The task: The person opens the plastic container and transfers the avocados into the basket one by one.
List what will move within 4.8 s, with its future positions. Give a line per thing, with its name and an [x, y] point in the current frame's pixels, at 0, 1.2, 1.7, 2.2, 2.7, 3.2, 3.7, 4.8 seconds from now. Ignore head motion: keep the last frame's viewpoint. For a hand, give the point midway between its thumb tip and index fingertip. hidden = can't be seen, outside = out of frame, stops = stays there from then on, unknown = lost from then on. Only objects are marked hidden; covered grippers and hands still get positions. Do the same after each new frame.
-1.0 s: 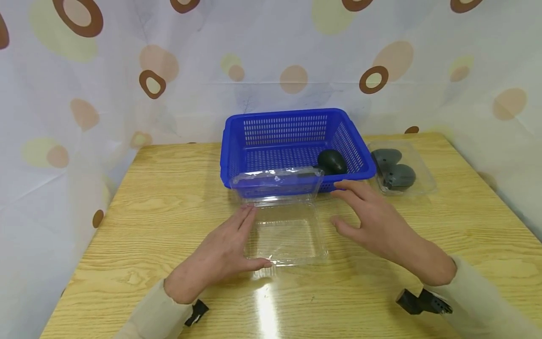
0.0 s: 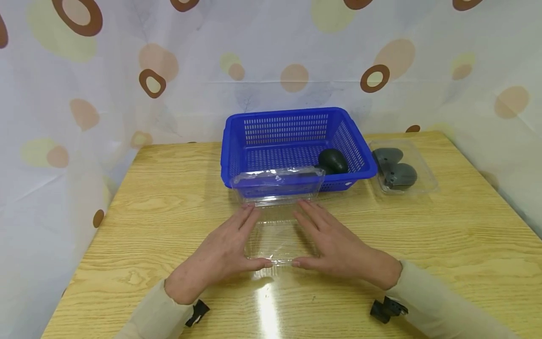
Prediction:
clear plastic clamshell container: [279, 221] [244, 224] [220, 227] [196, 229] [180, 220] [186, 221] [188, 218] [190, 214]
left hand: [273, 231] [242, 235] [222, 236] [199, 235] [187, 234] [184, 230] [186, 227] [229, 217]
right hand: [299, 233] [268, 233] [246, 235] [225, 234] [213, 232] [209, 227] [214, 223] [307, 229]

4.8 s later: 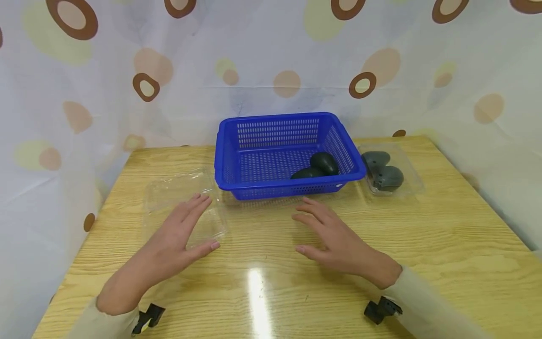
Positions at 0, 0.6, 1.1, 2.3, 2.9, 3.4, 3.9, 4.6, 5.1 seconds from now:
clear plastic clamshell container: [390, 169] [390, 169] [390, 169] [390, 169] [391, 169] [390, 170] [391, 181] [400, 206] [399, 215]
dark green avocado: [388, 178] [388, 178] [388, 178] [388, 178] [392, 176] [391, 178] [395, 190] [408, 217] [407, 223]
dark green avocado: [375, 160] [375, 160] [375, 160] [375, 160] [378, 160] [378, 162] [381, 171] [390, 190] [385, 199]
left hand: [223, 217] [284, 224] [329, 233] [400, 210] [391, 197] [389, 200] [393, 203] [400, 208] [399, 219]
right hand: [299, 229] [373, 217] [402, 198] [399, 165] [400, 167] [401, 170] [405, 181] [417, 203] [418, 208]

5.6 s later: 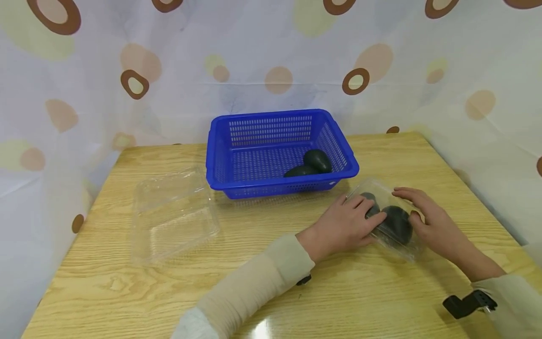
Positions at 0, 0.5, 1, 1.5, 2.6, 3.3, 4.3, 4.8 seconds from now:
clear plastic clamshell container: [384, 218] [367, 223] [352, 223] [353, 223] [321, 224] [296, 226] [287, 226] [287, 225]
dark green avocado: [394, 224] [375, 228] [361, 226] [361, 225] [330, 225] [304, 224] [299, 220] [299, 220]
dark green avocado: [368, 203] [348, 211] [334, 212] [334, 212] [300, 219] [280, 230] [268, 222] [268, 222]
left hand: [382, 224] [363, 230] [349, 230] [348, 227] [320, 233] [297, 238] [291, 242] [294, 241]
right hand: [402, 200] [377, 200] [363, 197] [363, 198] [329, 200] [303, 199] [330, 219] [331, 221]

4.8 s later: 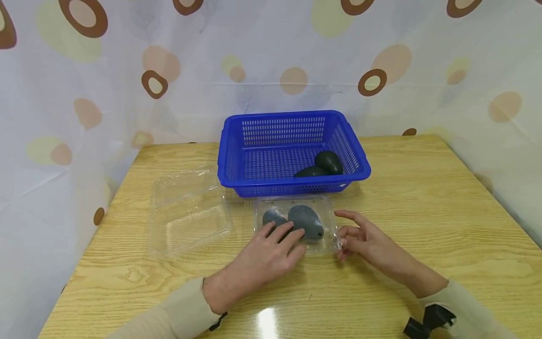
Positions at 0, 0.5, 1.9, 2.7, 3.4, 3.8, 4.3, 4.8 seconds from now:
left hand: [302, 242] [304, 241] [304, 240] [305, 233] [300, 231] [301, 230] [301, 225] [297, 203]

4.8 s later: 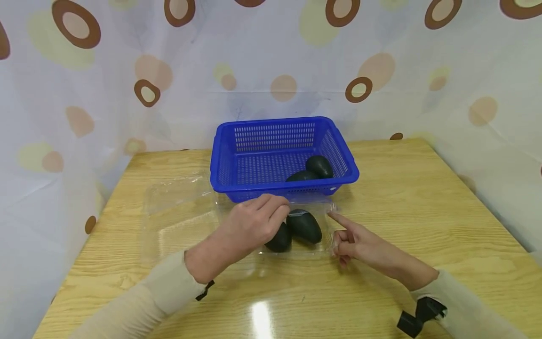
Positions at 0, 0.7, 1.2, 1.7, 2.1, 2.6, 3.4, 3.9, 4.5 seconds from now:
clear plastic clamshell container: [291, 226] [292, 220] [287, 219] [282, 219] stops
dark green avocado: [304, 226] [304, 226] [304, 226] [304, 226] [304, 226] [304, 226] [286, 230] [283, 228] [293, 225]
left hand: [288, 205] [281, 198] [278, 227] [271, 243] stops
right hand: [332, 226] [332, 228] [329, 232] [326, 233] [327, 235] [322, 229] [294, 232] [289, 231] [302, 224]

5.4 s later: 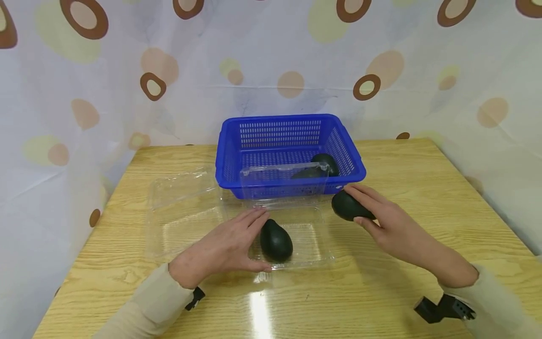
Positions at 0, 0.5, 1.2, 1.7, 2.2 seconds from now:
dark green avocado: [351, 206] [360, 176] [338, 163] [321, 159] [306, 158]
right hand: [352, 201] [360, 174] [339, 159] [323, 155] [306, 155]

